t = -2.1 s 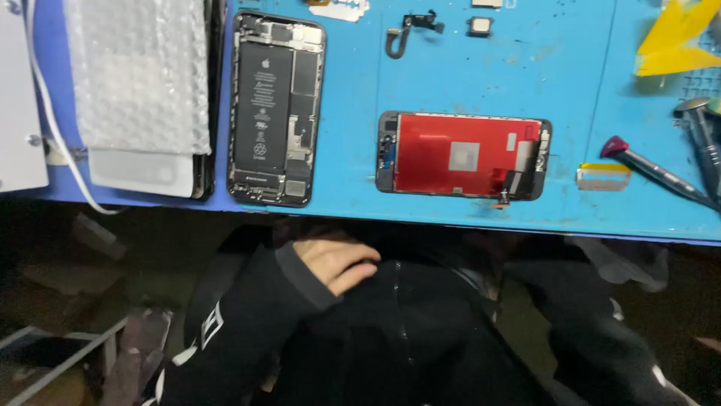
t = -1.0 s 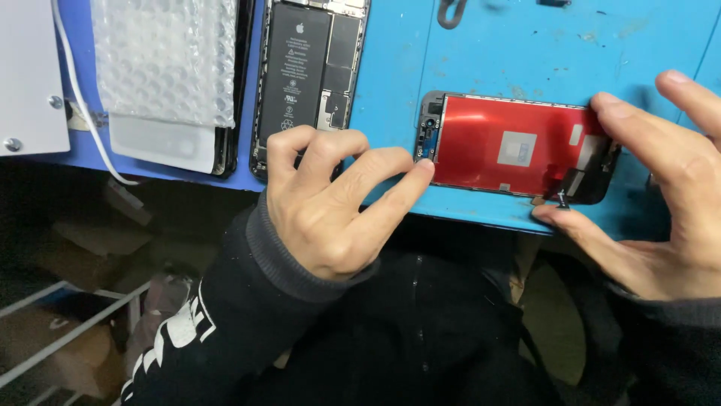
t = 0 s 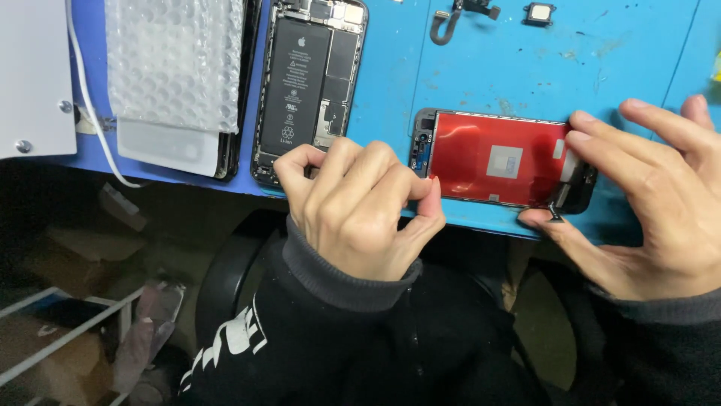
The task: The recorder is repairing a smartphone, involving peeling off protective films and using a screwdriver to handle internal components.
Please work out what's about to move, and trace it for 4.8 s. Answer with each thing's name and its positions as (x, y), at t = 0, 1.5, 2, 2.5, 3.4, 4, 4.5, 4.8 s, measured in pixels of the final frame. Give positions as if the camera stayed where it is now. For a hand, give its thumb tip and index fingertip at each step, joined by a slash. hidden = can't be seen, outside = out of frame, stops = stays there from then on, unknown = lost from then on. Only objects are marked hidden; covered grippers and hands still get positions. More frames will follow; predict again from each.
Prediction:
smartphone display assembly: (505, 161) (496, 131) (496, 131) (496, 131) (496, 131) (511, 138) stops
left hand: (430, 186)/(408, 204) (426, 161)/(418, 147) (425, 161)/(410, 148) (424, 158)/(413, 141) (419, 191)/(415, 162) (434, 205)/(428, 156) (433, 191)/(427, 152) (445, 197)/(439, 157)

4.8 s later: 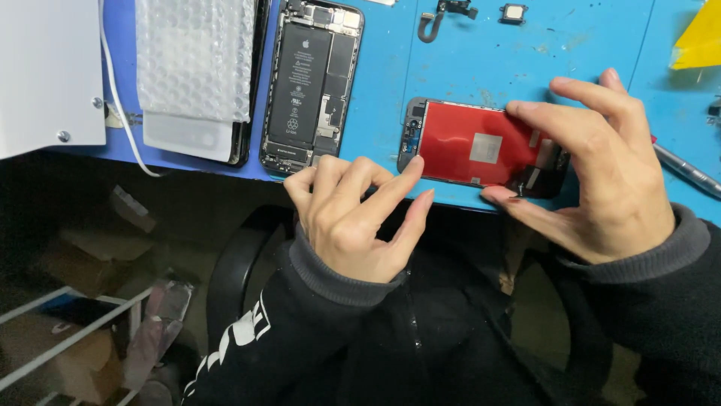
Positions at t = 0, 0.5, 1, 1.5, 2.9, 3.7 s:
left hand: (425, 197)/(418, 162) (425, 163)/(413, 166) (420, 158)/(409, 154) (423, 163)/(415, 155) (473, 153)/(463, 149) (464, 165)/(457, 151)
right hand: (498, 196)/(525, 112) (500, 195)/(525, 112) (496, 193)/(524, 110) (492, 196)/(525, 110) (489, 194)/(522, 123) (467, 166)/(484, 148)

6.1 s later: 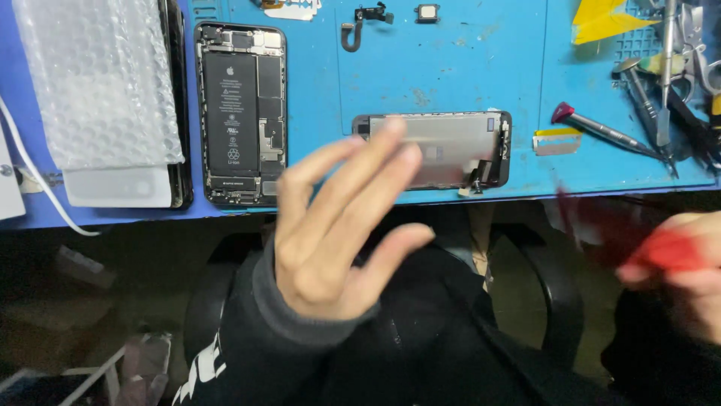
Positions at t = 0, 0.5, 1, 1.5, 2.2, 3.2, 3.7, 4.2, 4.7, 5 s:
smartphone display assembly: (431, 151) (431, 151) (431, 151) (431, 151) (431, 151) (431, 151) (440, 168) (450, 166) (436, 223) (492, 225)
red protective film: hidden (464, 270) (470, 271) (481, 280) (515, 281) hidden hidden hidden hidden hidden
left hand: (423, 229)/(409, 144) (437, 247)/(460, 235) (435, 285)/(465, 282) (457, 280)/(472, 265) (493, 279)/(501, 268) (374, 207)/(381, 148) (386, 199)/(408, 136) (372, 200)/(384, 179) (391, 305)/(431, 279) (448, 267)/(483, 254)

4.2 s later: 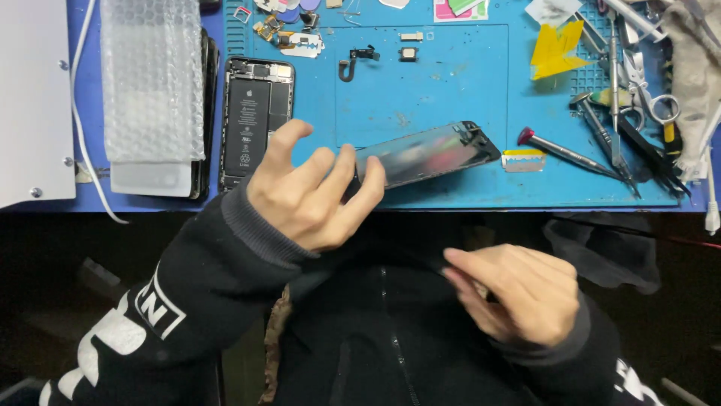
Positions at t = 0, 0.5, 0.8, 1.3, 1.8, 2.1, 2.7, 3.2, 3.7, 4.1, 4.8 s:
smartphone display assembly: (422, 158) (407, 202) (465, 220) (473, 206) (461, 200) (466, 195) (441, 192) (435, 196) (429, 179) (429, 190) (439, 198)
left hand: (357, 180)/(367, 164) (361, 255)/(394, 234) (411, 231)/(435, 214) (417, 185)/(422, 165) (406, 179)/(413, 159) (407, 169)/(411, 153) (395, 187)/(415, 166) (392, 204)/(415, 180) (395, 207)/(413, 167) (414, 169)/(416, 126) (414, 169)/(413, 129)
right hand: (457, 262)/(461, 243) (433, 224)/(412, 199) (471, 223)/(479, 208) (496, 209)/(520, 181) (502, 218)/(510, 183) (508, 203)/(528, 174) (491, 217)/(478, 190) (489, 223)/(477, 203) (474, 192)/(480, 157) (461, 179)/(465, 142) (505, 156)/(508, 130)

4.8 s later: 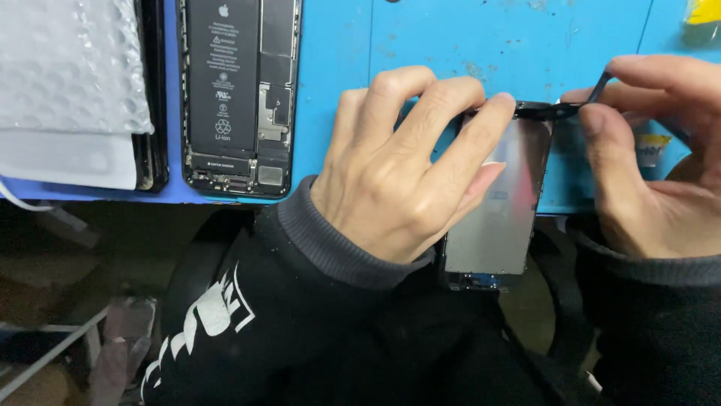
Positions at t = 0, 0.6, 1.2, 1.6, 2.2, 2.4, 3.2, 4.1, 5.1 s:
smartphone display assembly: (496, 197) (495, 200) (496, 190) (499, 184) (500, 185) (503, 184) (503, 185) (499, 189) (501, 191)
left hand: (473, 163)/(492, 107) (475, 170)/(495, 106) (481, 163)/(498, 98) (487, 153)/(504, 101) (492, 150)/(497, 106) (498, 138)/(497, 88) (490, 137)/(486, 98) (480, 143)/(503, 97) (477, 147)/(503, 103)
right hand: (605, 142)/(629, 105) (561, 140)/(616, 85) (552, 146)/(546, 121) (552, 158)/(540, 136) (556, 186)/(533, 147) (551, 185)/(530, 148) (543, 183)/(534, 150) (550, 198)/(538, 151) (543, 183)/(535, 152)

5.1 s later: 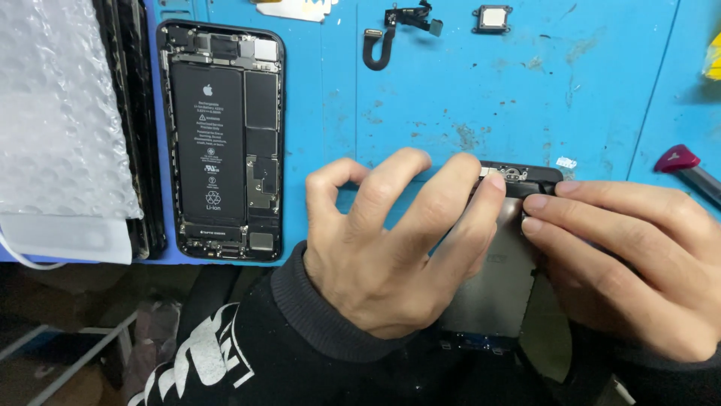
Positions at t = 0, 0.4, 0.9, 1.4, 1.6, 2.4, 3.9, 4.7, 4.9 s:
smartphone display assembly: (493, 257) (492, 258) (495, 258) (498, 261) (500, 260) (507, 264) (506, 265) (502, 255) (503, 256)
left hand: (467, 214)/(493, 176) (475, 220)/(491, 178) (476, 221)/(494, 178) (474, 224)/(497, 181) (475, 224)/(505, 186) (500, 229)/(521, 185) (486, 232)/(524, 188) (490, 230)/(528, 184) (491, 230)/(530, 183)
right hand: (544, 240)/(534, 212) (529, 253)/(581, 187) (527, 254)/(580, 184) (525, 262)/(556, 202) (523, 266)/(557, 209) (514, 269)/(548, 207) (657, 209)/(643, 199) (611, 217)/(587, 198) (611, 219)/(573, 194)

